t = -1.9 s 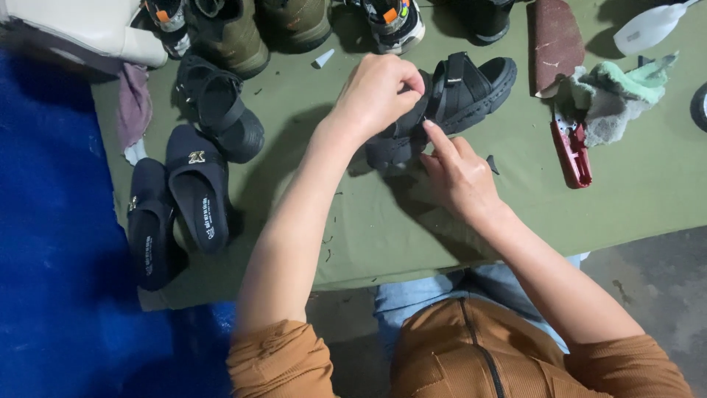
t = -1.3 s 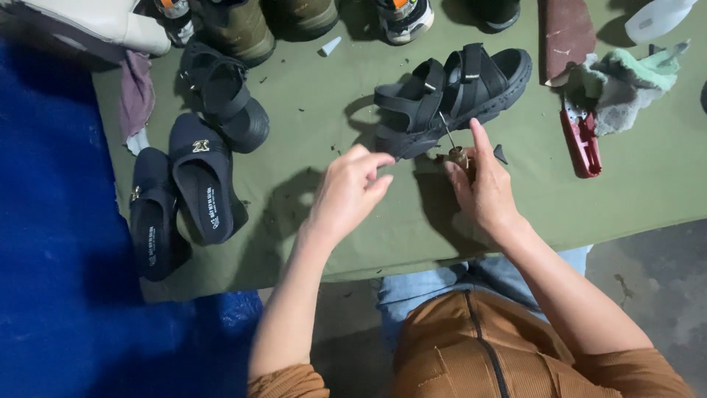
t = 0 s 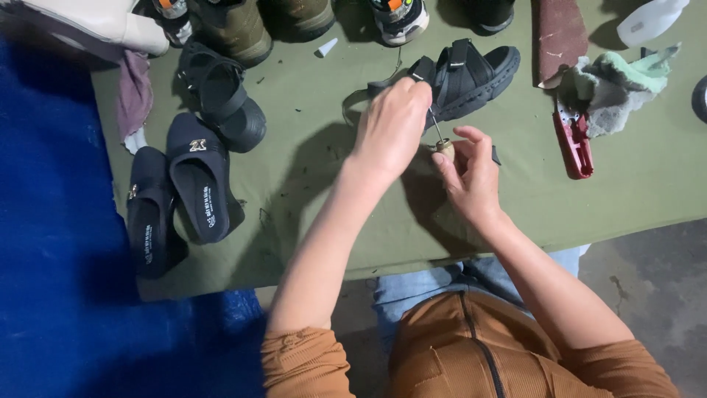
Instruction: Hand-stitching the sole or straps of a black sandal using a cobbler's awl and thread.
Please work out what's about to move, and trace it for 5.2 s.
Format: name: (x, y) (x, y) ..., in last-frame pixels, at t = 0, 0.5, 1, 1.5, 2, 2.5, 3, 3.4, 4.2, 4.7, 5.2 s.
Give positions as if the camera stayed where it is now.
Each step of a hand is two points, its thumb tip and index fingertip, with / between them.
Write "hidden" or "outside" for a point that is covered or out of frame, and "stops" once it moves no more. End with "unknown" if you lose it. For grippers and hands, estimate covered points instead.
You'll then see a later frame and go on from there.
black thread: (398, 66) (423, 100) hidden hidden hidden (419, 100) (423, 102) (417, 102) (427, 164) (452, 203) (442, 244)
left hand: (419, 100)/(418, 114) (413, 80)/(422, 97) (396, 84)/(406, 96) (418, 89)/(421, 106) (412, 72)/(421, 91) (418, 80)/(420, 92) (409, 89)/(419, 100) (391, 98)/(394, 117) (424, 188)/(425, 184) (462, 224)/(464, 222) (420, 299)/(423, 292)
right hand: (439, 157)/(459, 129) (438, 155)/(456, 128) (438, 152)/(457, 122) (438, 151)/(453, 125) (438, 151)/(452, 124) (437, 152)/(444, 133) (438, 149)/(440, 135) (432, 147)/(438, 129) (437, 146)/(443, 129) (439, 165)/(462, 143) (452, 153)/(455, 141)

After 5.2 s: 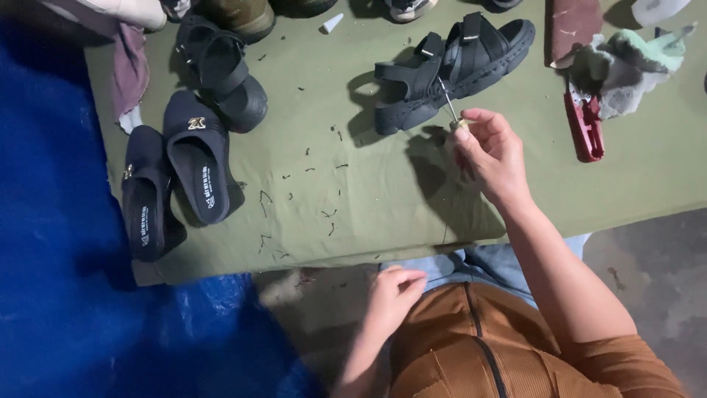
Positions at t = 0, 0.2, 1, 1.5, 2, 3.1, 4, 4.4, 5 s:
black strapped sandal: (454, 73) (454, 73) (454, 73) (454, 73) (454, 73) (454, 73) (457, 58) (460, 54) (488, 35)
black thread: (446, 227) (440, 217) (446, 208) (436, 219) (438, 207) (420, 207) (415, 183) (411, 171) (440, 78)
left hand: (423, 282)/(426, 275) (397, 220)/(396, 202) (440, 91)/(435, 77) (421, 97)/(424, 93) (441, 136)/(432, 121) (411, 119)/(421, 117) (425, 115)/(421, 78) (431, 108)/(421, 72) (434, 66)/(433, 70)
right hand: (460, 130)/(464, 118) (454, 131)/(458, 115) (454, 132)/(451, 119) (467, 114)/(449, 113) (454, 134)/(456, 113) (461, 121)/(456, 107) (458, 119)/(444, 121) (458, 116)/(439, 127) (447, 130)/(448, 123)

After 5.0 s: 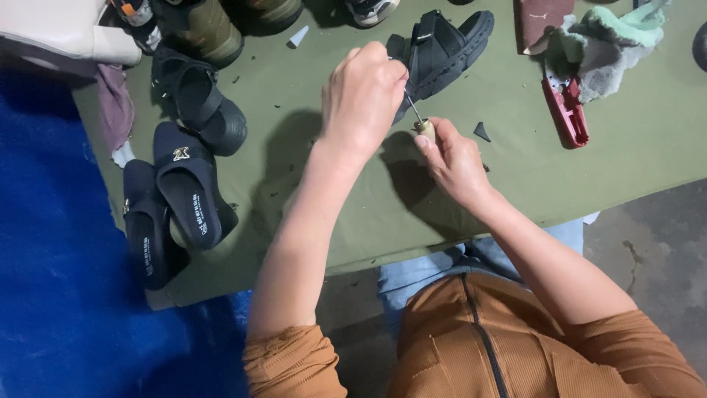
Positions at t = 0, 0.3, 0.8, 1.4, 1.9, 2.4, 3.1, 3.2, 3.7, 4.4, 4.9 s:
black thread: (404, 88) (403, 87) (398, 80) (389, 68) (393, 73) (397, 78) (393, 83) (393, 83) (392, 84) (391, 71) (390, 76)
left hand: (397, 78)/(396, 81) (393, 61)/(400, 79) (385, 74)/(392, 89) (376, 72)/(374, 89) (399, 59)/(409, 74) (400, 63)/(402, 69) (396, 68)/(393, 69) (394, 69)/(394, 70) (389, 77)/(393, 76) (385, 77)/(389, 81) (379, 77)/(382, 88)
right hand: (420, 138)/(423, 128) (420, 137)/(422, 130) (417, 133)/(420, 128) (417, 127)/(420, 123) (421, 129)/(422, 125) (421, 134)/(423, 131) (421, 132)/(423, 129) (421, 131)/(422, 130) stops

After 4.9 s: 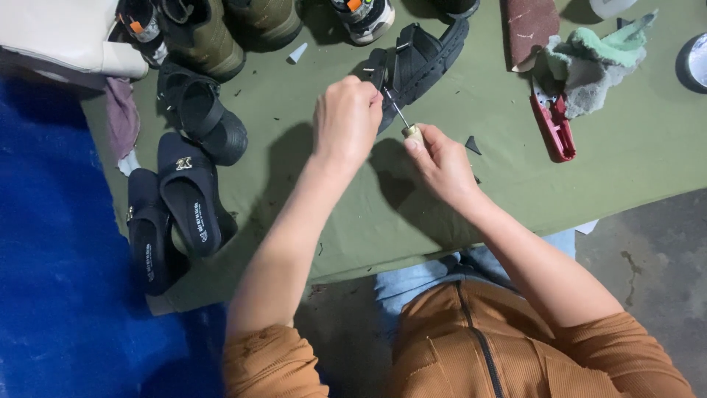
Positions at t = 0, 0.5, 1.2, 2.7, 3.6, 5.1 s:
black strapped sandal: (407, 77) (394, 76) (386, 89) (391, 96) (401, 91) (400, 88)
wooden-handled awl: (412, 133) (411, 131) (415, 137) (422, 140) (420, 146) (418, 146)
black thread: (381, 93) (372, 116) (373, 129) (380, 128) (382, 127) (380, 119)
left hand: (371, 94)/(375, 104) (386, 126)/(372, 99) (382, 127)/(375, 109) (382, 125)/(382, 111) stops
right hand: (409, 140)/(407, 134) (410, 135)/(403, 141) (414, 148)/(416, 133) (418, 156)/(425, 146) (419, 149)/(409, 153) (421, 152)/(407, 147)

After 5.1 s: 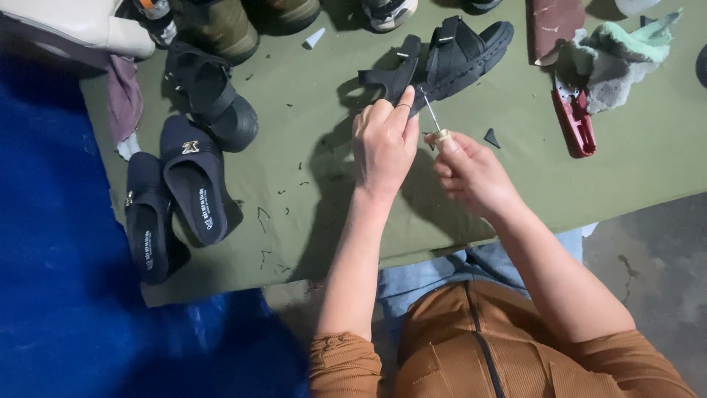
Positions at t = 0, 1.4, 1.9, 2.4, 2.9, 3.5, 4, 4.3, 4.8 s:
black thread: (404, 106) (402, 107) (399, 101) (398, 97) stops
right hand: (445, 142)/(430, 136) (444, 142)/(437, 149) (444, 148)/(453, 148) (454, 140)/(430, 144) (448, 146)/(456, 126) (449, 143)/(447, 136) (457, 139)/(433, 141) (452, 148)/(458, 152) (460, 143)/(436, 145)

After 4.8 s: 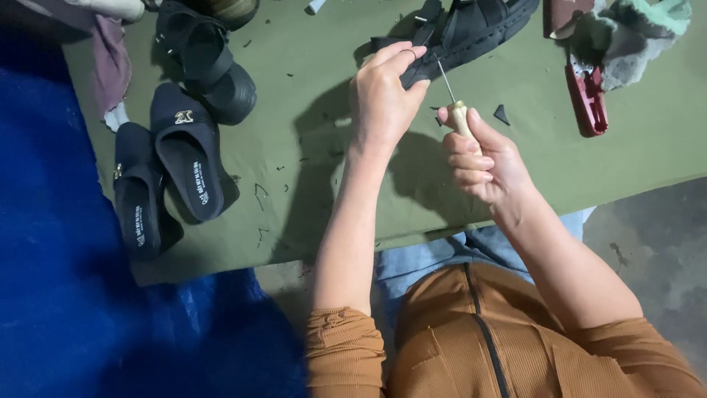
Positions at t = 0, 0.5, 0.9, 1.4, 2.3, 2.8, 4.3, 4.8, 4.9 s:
black strapped sandal: (455, 36) (451, 35) (452, 31) (452, 31) (452, 24) (447, 22) (450, 36) stops
wooden-handled awl: (458, 112) (463, 106) (459, 101) (463, 98) (458, 100) (460, 97) (463, 110) stops
black thread: (411, 52) (409, 54) (410, 68) (397, 140) stops
left hand: (417, 80)/(422, 50) (420, 81)/(419, 48) (420, 86)/(416, 53) (402, 248)/(404, 239) (425, 71)/(420, 30) (425, 70)/(417, 32) (429, 83)/(423, 41) stops
right hand: (472, 113)/(446, 115) (466, 114)/(465, 131) (464, 103)/(442, 107) (473, 97)/(462, 108) (459, 117)/(463, 92) (461, 116)/(472, 94) (465, 131)/(475, 106) (473, 117)/(464, 118) (467, 124)/(474, 103)

